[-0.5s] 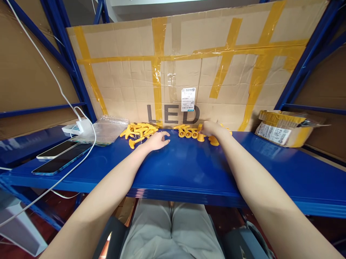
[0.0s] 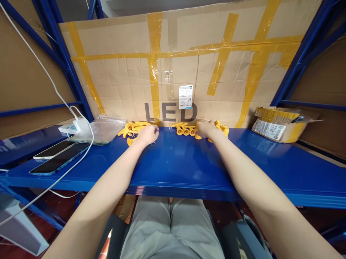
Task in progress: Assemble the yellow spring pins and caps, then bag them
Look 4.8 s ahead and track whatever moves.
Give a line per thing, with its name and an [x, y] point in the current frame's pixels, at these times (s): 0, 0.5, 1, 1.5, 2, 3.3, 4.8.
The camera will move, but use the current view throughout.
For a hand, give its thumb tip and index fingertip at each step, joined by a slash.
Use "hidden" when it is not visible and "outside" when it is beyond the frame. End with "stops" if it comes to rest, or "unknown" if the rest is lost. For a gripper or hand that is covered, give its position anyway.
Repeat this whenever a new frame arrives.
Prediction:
yellow T-handled spring pin: hidden hidden hidden hidden hidden [153, 132] [166, 137]
yellow plastic cap: [198, 136] [198, 136] [196, 137] [195, 137] [194, 136] [191, 134] [185, 138]
left hand: [157, 132]/[158, 132] [146, 140]/[150, 136] [145, 142]/[152, 137] [151, 133]/[153, 132] [150, 118]/[152, 121] [156, 123]/[161, 119] [162, 141]/[164, 138]

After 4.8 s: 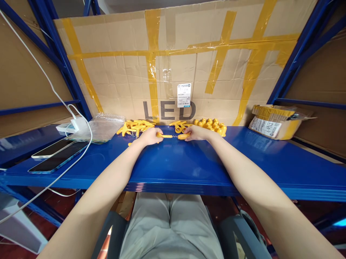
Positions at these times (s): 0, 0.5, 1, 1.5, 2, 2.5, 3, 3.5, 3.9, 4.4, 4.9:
yellow plastic cap: [183, 137] [179, 137] [177, 137] stops
right hand: [186, 141]/[183, 137] [180, 140]/[178, 136] [179, 140]/[177, 137] [176, 140]/[176, 135] [179, 139]/[181, 135] [178, 129]/[182, 140] [180, 128]/[182, 140] [179, 136]/[181, 135] [179, 126]/[182, 143] [179, 138]/[180, 137] [178, 138]/[179, 138]

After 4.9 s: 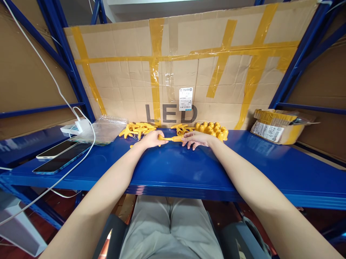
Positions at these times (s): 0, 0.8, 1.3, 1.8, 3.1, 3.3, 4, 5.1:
yellow T-handled spring pin: [166, 139] [166, 139] [166, 139] [166, 139] [170, 132] [175, 120] hidden hidden
yellow plastic cap: [177, 139] [177, 140] [178, 140] [178, 139] [182, 129] [184, 121] hidden hidden
left hand: [168, 142]/[163, 140] [168, 143]/[163, 140] [170, 143]/[164, 140] [170, 143]/[164, 140] [167, 136]/[165, 126] [166, 137]/[165, 131] [166, 138]/[166, 136] [165, 139]/[166, 140]
right hand: [180, 141]/[181, 141] [180, 143]/[182, 139] [180, 133]/[183, 145] [180, 132]/[183, 146] [185, 127]/[185, 125] [181, 124]/[182, 119] [170, 134]/[169, 128] [205, 137]/[204, 135]

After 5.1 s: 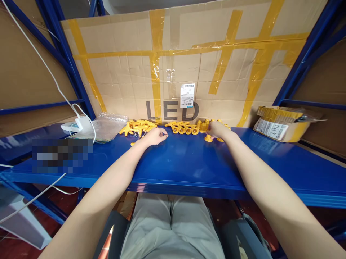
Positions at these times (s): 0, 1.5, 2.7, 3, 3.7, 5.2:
yellow plastic cap: [209, 137] [197, 133] [187, 135] [187, 136] [187, 136] [184, 137]
right hand: [206, 135]/[205, 132] [195, 138]/[195, 133] [188, 139]/[185, 133] [189, 139]/[185, 133] [189, 139]/[185, 134] [184, 140]/[182, 135]

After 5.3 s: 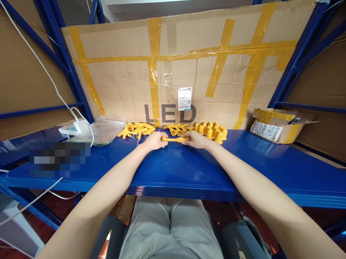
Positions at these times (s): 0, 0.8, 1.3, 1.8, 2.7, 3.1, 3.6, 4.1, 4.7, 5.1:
right hand: [182, 143]/[179, 139] [183, 142]/[185, 139] [184, 130]/[187, 145] [184, 131]/[186, 140] [183, 129]/[187, 143] [182, 140]/[184, 138] [181, 134]/[186, 142] [182, 139]/[186, 138] [180, 140]/[182, 134] [179, 137]/[185, 138]

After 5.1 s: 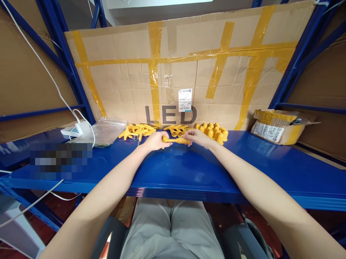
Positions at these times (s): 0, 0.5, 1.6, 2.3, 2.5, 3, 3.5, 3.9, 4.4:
yellow T-handled spring pin: [169, 140] [169, 140] [170, 130] [164, 127] [163, 128] hidden hidden hidden hidden
yellow plastic cap: [183, 141] [183, 139] [182, 128] [173, 127] hidden hidden hidden hidden hidden
yellow T-handled spring pin: hidden hidden hidden hidden hidden hidden [151, 134] [151, 132] [165, 139]
left hand: [171, 144]/[167, 141] [171, 144]/[166, 141] [166, 133]/[162, 122] [158, 134]/[158, 131] [159, 134]/[159, 131] [156, 136]/[157, 135] [148, 140]/[154, 134] [153, 131]/[155, 133] [166, 139]/[167, 139]
right hand: [180, 138]/[186, 140] [178, 144]/[181, 141] [182, 127]/[183, 126] [165, 135]/[163, 131] [165, 130]/[165, 123] [199, 134]/[196, 131] unknown

